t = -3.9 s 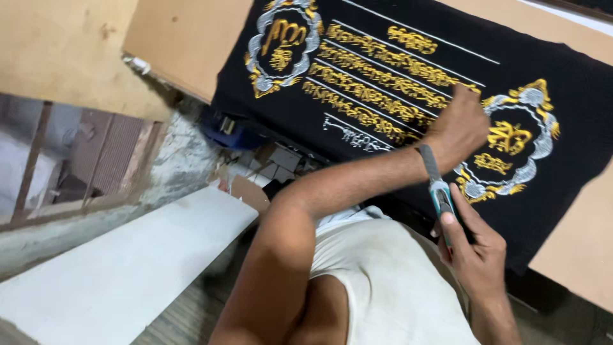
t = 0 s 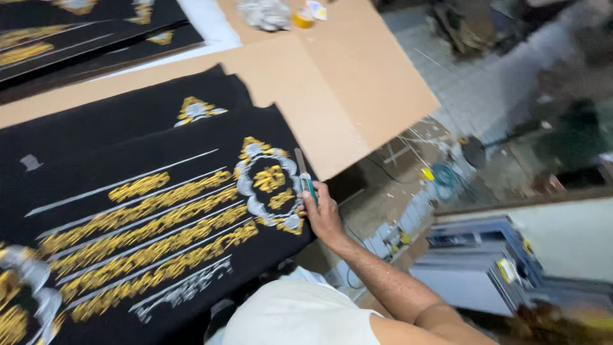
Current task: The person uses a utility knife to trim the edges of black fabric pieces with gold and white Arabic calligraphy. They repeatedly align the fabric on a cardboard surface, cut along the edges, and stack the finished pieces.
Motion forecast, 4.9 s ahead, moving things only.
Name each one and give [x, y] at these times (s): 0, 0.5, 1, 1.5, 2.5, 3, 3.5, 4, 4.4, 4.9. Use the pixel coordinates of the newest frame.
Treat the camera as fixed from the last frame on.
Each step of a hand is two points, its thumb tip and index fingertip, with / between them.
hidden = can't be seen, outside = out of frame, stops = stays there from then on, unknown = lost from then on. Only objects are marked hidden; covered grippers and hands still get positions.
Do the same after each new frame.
teal utility knife: [306, 182] [166, 292] outside hidden hidden [381, 208] [416, 206] [360, 202] [204, 280] [147, 328]
black panel with lines of gold verse: [148, 235] [121, 245] [91, 276] [90, 277] [163, 244] [163, 243] [189, 200] [171, 152] [148, 184] [139, 206]
left hand: [15, 330]/[16, 334] outside outside outside unknown
right hand: [302, 195]/[305, 186] outside outside outside [314, 237]/[288, 248] [386, 214]/[380, 199] [412, 210]/[413, 200] [358, 211]/[357, 198] [217, 283]/[203, 272] [183, 313]/[151, 323]

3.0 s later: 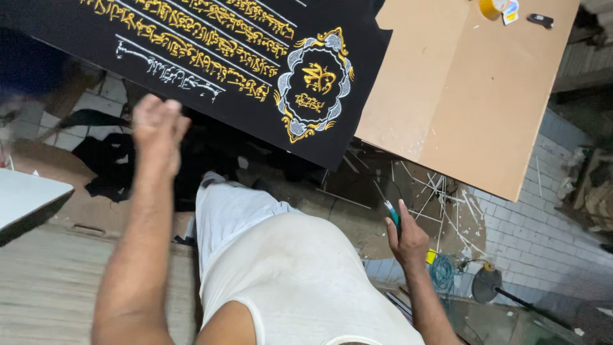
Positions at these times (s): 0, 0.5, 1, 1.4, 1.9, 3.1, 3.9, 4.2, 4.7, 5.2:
teal utility knife: [391, 211] [419, 245] [383, 181] [203, 83] [129, 72] [342, 163] [264, 79] [270, 80] [158, 16] outside
black panel with lines of gold verse: [206, 34] outside outside outside outside [262, 27] [182, 27] [190, 20] [189, 9] outside
left hand: [168, 105]/[151, 97] [282, 89]/[283, 70] [141, 66]/[141, 67] [124, 68]/[129, 68] [113, 64]/[114, 68] [257, 131]/[251, 132] outside outside outside/[5, 25] outside
right hand: [389, 220]/[399, 203] [411, 244]/[421, 239] [372, 186]/[384, 176] [209, 97]/[208, 76] [163, 95]/[134, 70] [349, 185]/[349, 163] [265, 96]/[273, 74] [267, 92]/[278, 74] [156, 33]/[158, 7] [12, 31]/outside

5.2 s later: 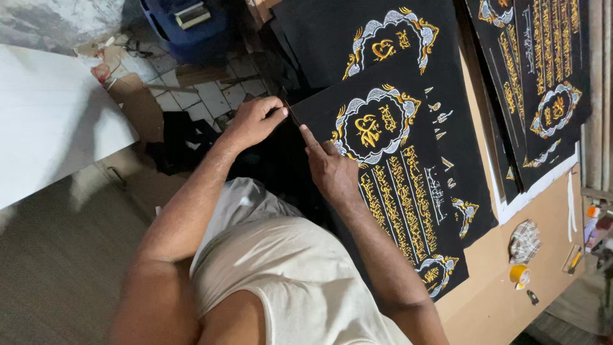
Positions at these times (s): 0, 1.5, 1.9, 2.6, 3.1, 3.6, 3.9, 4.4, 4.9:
teal utility knife: [297, 122] [287, 111] hidden hidden outside outside outside [393, 285] [314, 206]
black panel with lines of gold verse: [393, 192] [385, 188] [384, 189] [387, 206] [394, 231] [430, 247] [461, 229] [441, 208] [435, 204]
long black fabric strip: hidden hidden [283, 151] [299, 223] [308, 264] hidden hidden hidden hidden
left hand: [286, 112]/[283, 113] [283, 102]/[280, 101] [258, 104]/[255, 106] unknown
right hand: [308, 151]/[304, 126] [299, 136]/[292, 113] [336, 214]/[328, 192] [370, 300]/[365, 281] outside outside outside [384, 297]/[402, 283] [323, 233]/[321, 214]

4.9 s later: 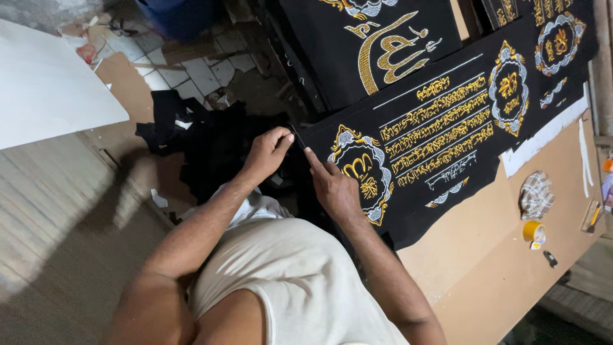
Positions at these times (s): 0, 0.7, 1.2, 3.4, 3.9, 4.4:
teal utility knife: [301, 142] [301, 151] [376, 299] [436, 231] [420, 273] [425, 287]
black panel with lines of gold verse: [431, 129] [430, 144] [520, 24] stops
black panel with large gold calligraphy: [388, 48] [388, 48] hidden [422, 127] [413, 174] [381, 139]
left hand: [295, 134]/[293, 133] [289, 135]/[287, 135] [285, 162]/[267, 144] unknown
right hand: [313, 172]/[308, 148] [317, 179]/[309, 159] [378, 321]/[379, 300] [424, 231]/[425, 239] [413, 270]/[410, 274] [418, 285]/[423, 289]

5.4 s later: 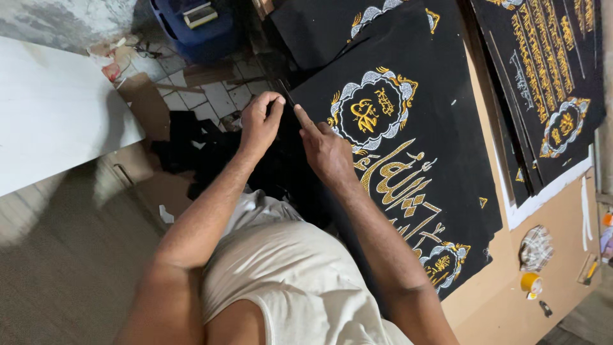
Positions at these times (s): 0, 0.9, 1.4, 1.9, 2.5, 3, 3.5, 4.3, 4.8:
teal utility knife: [291, 102] [293, 114] hidden hidden outside outside outside [338, 198] [328, 190]
black panel with large gold calligraphy: [402, 182] [397, 181] [397, 194] [399, 200] [404, 213] [445, 233] [469, 191] [460, 200] [455, 197]
long black fabric strip: hidden [287, 120] [281, 147] hidden hidden hidden hidden hidden hidden
left hand: [282, 97]/[281, 96] [273, 98]/[272, 97] [235, 115]/[233, 116] unknown
right hand: [302, 133]/[299, 105] [314, 146]/[305, 124] [332, 183]/[325, 162] [383, 295]/[378, 276] outside outside outside [343, 222]/[345, 203] [336, 212]/[333, 192]

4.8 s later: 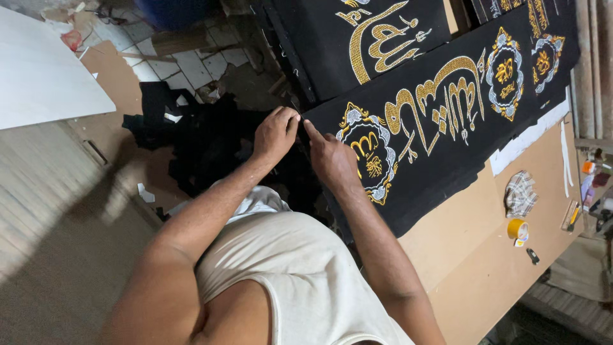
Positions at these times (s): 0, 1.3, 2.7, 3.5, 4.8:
teal utility knife: [302, 118] [383, 293] [403, 169] [273, 28] [275, 41]
black panel with large gold calligraphy: [436, 110] [436, 128] [400, 134] [385, 112] [378, 112]
left hand: [300, 113]/[299, 113] [353, 222]/[348, 215] [276, 35]/[274, 35] [268, 19]/[264, 18] [257, 16]/[254, 19]
right hand: [312, 142]/[307, 119] [376, 306]/[390, 292] [391, 171]/[394, 172] [286, 63]/[280, 30] [292, 71]/[285, 48]

